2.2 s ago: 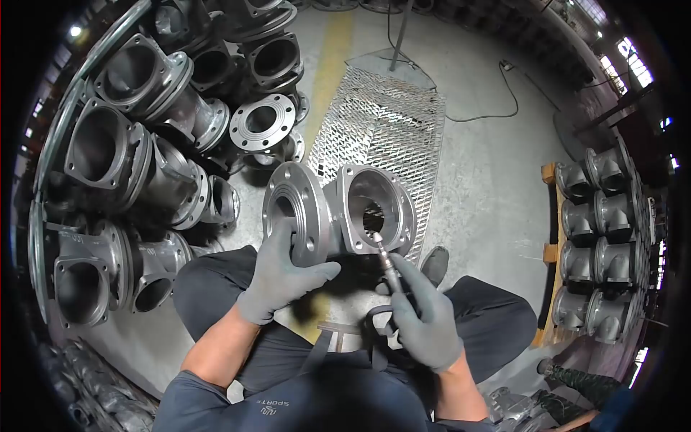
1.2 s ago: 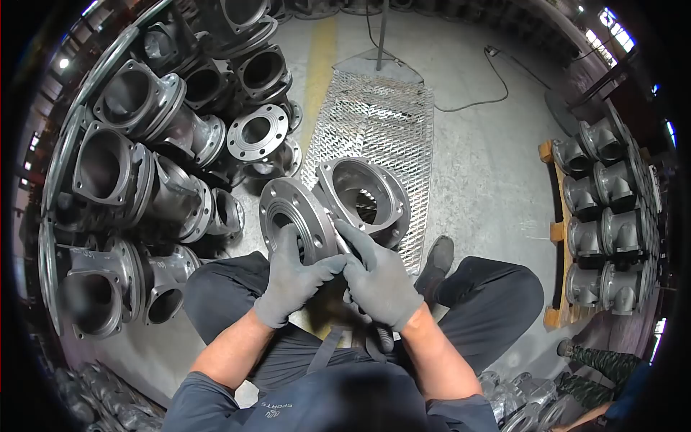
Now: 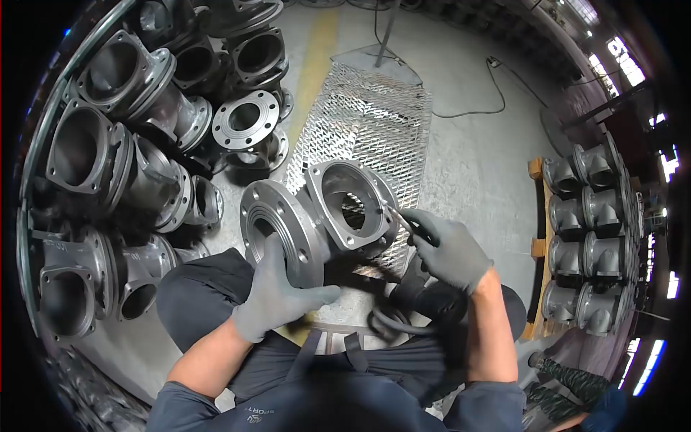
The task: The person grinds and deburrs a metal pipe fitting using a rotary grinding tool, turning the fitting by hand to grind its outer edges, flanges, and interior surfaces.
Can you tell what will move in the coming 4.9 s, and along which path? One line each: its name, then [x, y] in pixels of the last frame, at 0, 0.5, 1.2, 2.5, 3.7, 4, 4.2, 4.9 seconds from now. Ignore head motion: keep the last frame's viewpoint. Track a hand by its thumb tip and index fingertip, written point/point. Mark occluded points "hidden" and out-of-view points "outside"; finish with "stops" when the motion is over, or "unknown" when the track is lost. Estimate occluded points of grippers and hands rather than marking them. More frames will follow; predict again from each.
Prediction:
rotary grinding tool with hose: [412, 228] [374, 193] [411, 263] [382, 239] [380, 261] [373, 244] [375, 255] [343, 258]
left hand: [331, 293]/[300, 240] [330, 304]/[303, 240] [315, 226]/[301, 205] [304, 223]/[311, 200] [313, 251]/[285, 220] [314, 253]/[283, 220] [317, 253]/[286, 219] [311, 269]/[284, 212]
right hand: [415, 237]/[404, 214] [381, 197]/[377, 196] [415, 272]/[410, 246] [381, 252]/[383, 228] [380, 277]/[381, 251] [376, 258]/[377, 228] [376, 263]/[377, 234] [342, 283]/[345, 242]

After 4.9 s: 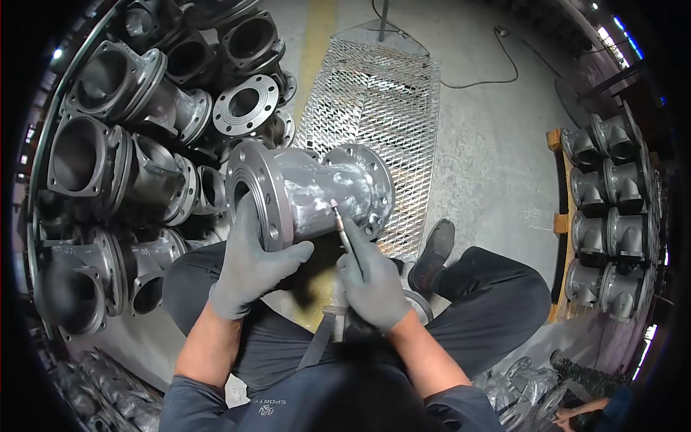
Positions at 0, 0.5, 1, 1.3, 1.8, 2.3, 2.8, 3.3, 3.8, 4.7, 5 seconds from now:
rotary grinding tool with hose: [345, 238] [335, 238] [336, 241] [359, 233] [365, 240] [373, 238] [379, 234] [405, 208] [417, 208] [382, 240] [361, 232]
left hand: [307, 250]/[278, 191] [305, 248]/[276, 189] [305, 244]/[278, 190] [308, 245]/[281, 193] [308, 237]/[282, 194] [309, 233]/[280, 194] [316, 240]/[283, 188] [310, 259]/[267, 185] [302, 266]/[268, 191] [296, 229]/[270, 173] [294, 224]/[272, 173]
right hand: [346, 265]/[347, 219] [346, 258]/[339, 214] [344, 265]/[345, 223] [364, 249]/[364, 213] [359, 259]/[369, 222] [372, 250]/[377, 218] [381, 252]/[382, 223] [413, 218]/[402, 194] [427, 223]/[403, 200] [386, 257]/[386, 227] [366, 248]/[369, 215]

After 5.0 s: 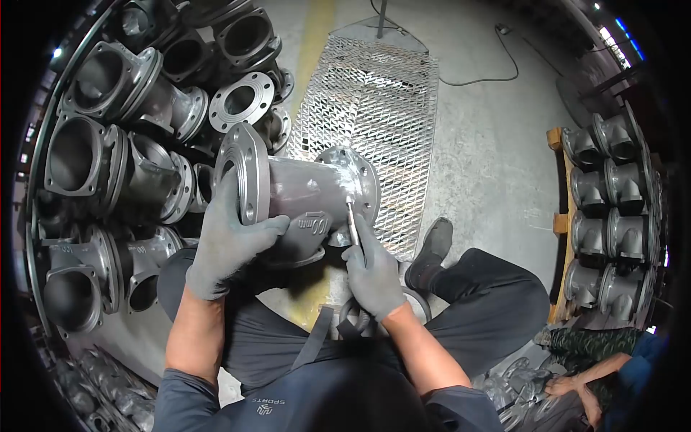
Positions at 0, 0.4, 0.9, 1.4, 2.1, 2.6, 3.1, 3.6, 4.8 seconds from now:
gray flanged metal pipe fitting: [299, 197] [292, 197] [283, 195] [276, 202] [286, 202] [290, 202] [288, 203] [292, 206] [273, 193]
rotary grinding tool with hose: [354, 231] [359, 219] [357, 242] [358, 233] [356, 255] [360, 243] [358, 257] [341, 264] [329, 241]
left hand: [283, 224]/[262, 171] [278, 209]/[262, 173] [272, 182]/[267, 158] [268, 191]/[264, 171] [257, 181]/[261, 164] [255, 181]/[261, 163] [255, 181]/[259, 165] [259, 178]/[265, 166] [242, 156]/[254, 167]
right hand: [359, 248]/[363, 213] [364, 236]/[358, 208] [361, 248]/[357, 223] [359, 244]/[356, 220] [360, 271]/[359, 247] [374, 250]/[356, 233] [361, 269]/[355, 251] [340, 277]/[339, 263] [308, 246]/[314, 252]

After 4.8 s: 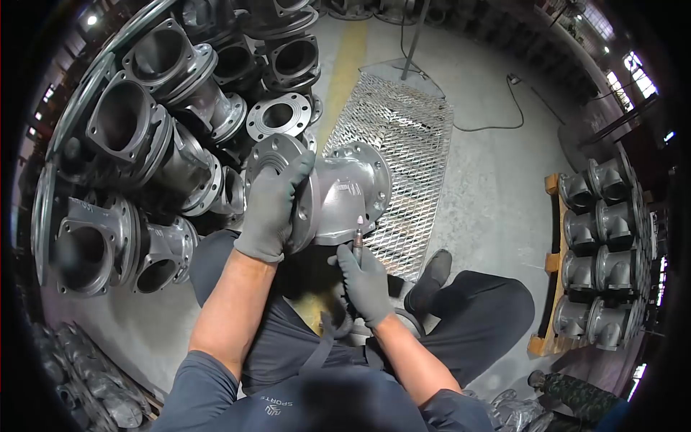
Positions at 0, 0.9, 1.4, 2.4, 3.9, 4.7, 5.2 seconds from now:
gray flanged metal pipe fitting: [324, 194] [333, 200] [356, 207] [365, 208] stops
rotary grinding tool with hose: [357, 246] [393, 170] [386, 214] [396, 177] [394, 175] stops
left hand: [307, 159]/[308, 171] [309, 243]/[297, 230] [398, 290]/[382, 286] [335, 179]/[323, 197] stops
right hand: [341, 247]/[342, 255] [372, 193]/[379, 189] [396, 231]/[388, 207] [403, 180]/[405, 177] [401, 184]/[402, 178] [398, 190]/[402, 175] [399, 182]/[398, 175]

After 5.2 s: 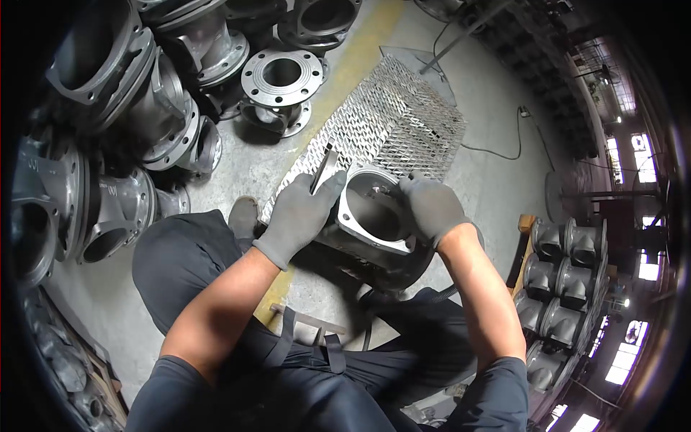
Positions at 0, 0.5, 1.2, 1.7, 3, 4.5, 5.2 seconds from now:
rotary grinding tool with hose: [399, 193] [409, 207] stops
left hand: [340, 178]/[316, 191] [341, 185]/[319, 191] [338, 184]/[327, 190] [331, 193]/[337, 177] [339, 182]/[325, 192] [343, 186]/[320, 192] [336, 183]/[325, 190]
right hand: [408, 203]/[409, 194] [410, 215]/[417, 206] stops

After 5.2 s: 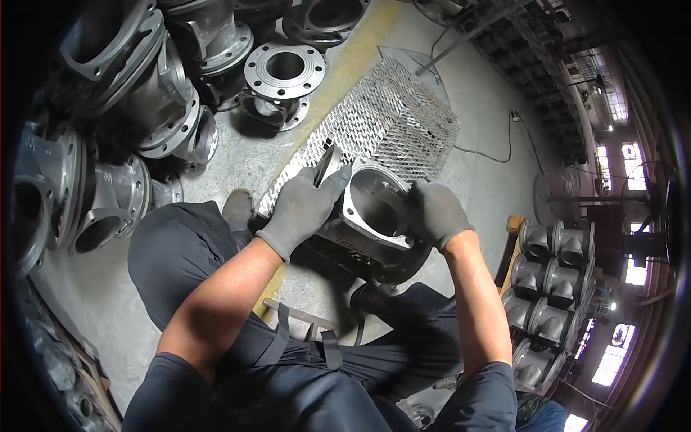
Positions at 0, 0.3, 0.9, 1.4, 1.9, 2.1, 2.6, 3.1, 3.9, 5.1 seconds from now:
right hand: [409, 203]/[415, 196] [406, 210]/[416, 199] [410, 206]/[416, 199] [404, 212]/[415, 199] [404, 216]/[415, 200] [404, 216]/[415, 200] [409, 203]/[416, 198] [405, 211]/[415, 199] stops

